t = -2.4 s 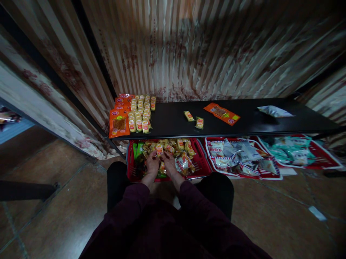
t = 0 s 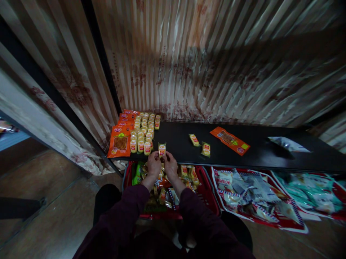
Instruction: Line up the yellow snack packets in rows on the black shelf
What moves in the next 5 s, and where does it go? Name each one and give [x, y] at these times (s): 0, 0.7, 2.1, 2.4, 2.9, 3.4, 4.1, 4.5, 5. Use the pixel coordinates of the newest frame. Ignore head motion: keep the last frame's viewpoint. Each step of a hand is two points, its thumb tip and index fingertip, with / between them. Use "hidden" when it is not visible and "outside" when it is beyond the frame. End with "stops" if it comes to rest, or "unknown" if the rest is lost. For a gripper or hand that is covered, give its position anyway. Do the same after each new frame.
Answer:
yellow snack packet with red label: [162, 150] [163, 144] [162, 131] [161, 128] [159, 127] stops
left hand: [157, 158]/[160, 153] [158, 151]/[160, 147] [161, 138]/[162, 134] [161, 134]/[162, 132] stops
right hand: [164, 155]/[163, 152] [164, 149]/[164, 146] [163, 136]/[163, 134] [162, 134]/[162, 132] stops

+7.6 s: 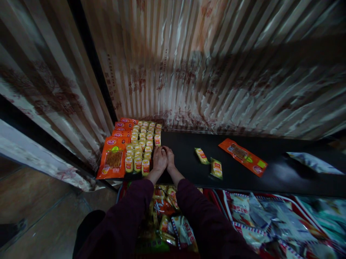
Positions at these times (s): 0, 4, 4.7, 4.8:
left hand: [162, 150]/[163, 147] [145, 222]/[144, 212] [147, 222]/[144, 215] [147, 221]/[144, 217]
right hand: [163, 151]/[162, 148] [153, 233]/[150, 224] unknown

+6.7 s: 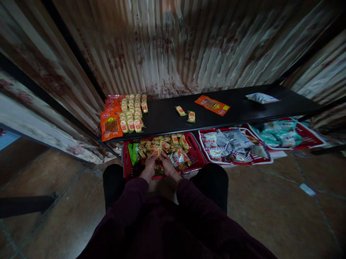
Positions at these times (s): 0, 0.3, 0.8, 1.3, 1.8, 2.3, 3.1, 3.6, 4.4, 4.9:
yellow snack packet with red label: [156, 152] [156, 151] [156, 150] [156, 150] [154, 151] [153, 155] [154, 152] [155, 150] [157, 149] [156, 145]
left hand: [157, 156]/[154, 155] [157, 154]/[155, 154] [156, 154]/[155, 153] [156, 153]/[156, 153] [155, 155]/[154, 154] [153, 156]/[152, 154] [154, 154]/[153, 153] [157, 154]/[154, 152] [157, 154]/[154, 152] [156, 151]/[154, 147]
right hand: [159, 156]/[158, 152] [158, 155]/[157, 151] [158, 155]/[157, 150] [156, 155]/[157, 149] [156, 157]/[156, 150] [158, 156]/[156, 152] [157, 156]/[154, 151] [158, 154]/[157, 152] [160, 153]/[159, 148] [160, 149]/[159, 144]

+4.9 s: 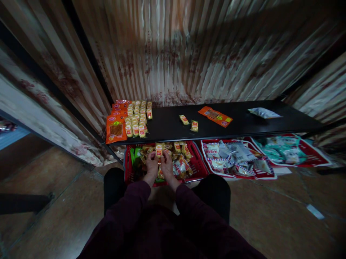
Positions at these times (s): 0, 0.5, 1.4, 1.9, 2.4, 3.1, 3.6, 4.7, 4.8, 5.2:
yellow snack packet with red label: [159, 151] [159, 146] [157, 139] [155, 134] [154, 132] [155, 128] [154, 125] [153, 119] stops
left hand: [159, 157]/[157, 154] [158, 153]/[157, 149] [155, 146]/[156, 141] [153, 141]/[153, 137] [152, 139]/[152, 135] [152, 134]/[154, 131] [153, 132]/[153, 128] [152, 125]/[152, 123] stops
right hand: [162, 156]/[161, 151] [163, 151]/[162, 147] [161, 143]/[160, 139] [159, 138]/[158, 135] [159, 135]/[158, 133] [159, 132]/[158, 130] [158, 129]/[157, 127] [156, 124]/[155, 122] stops

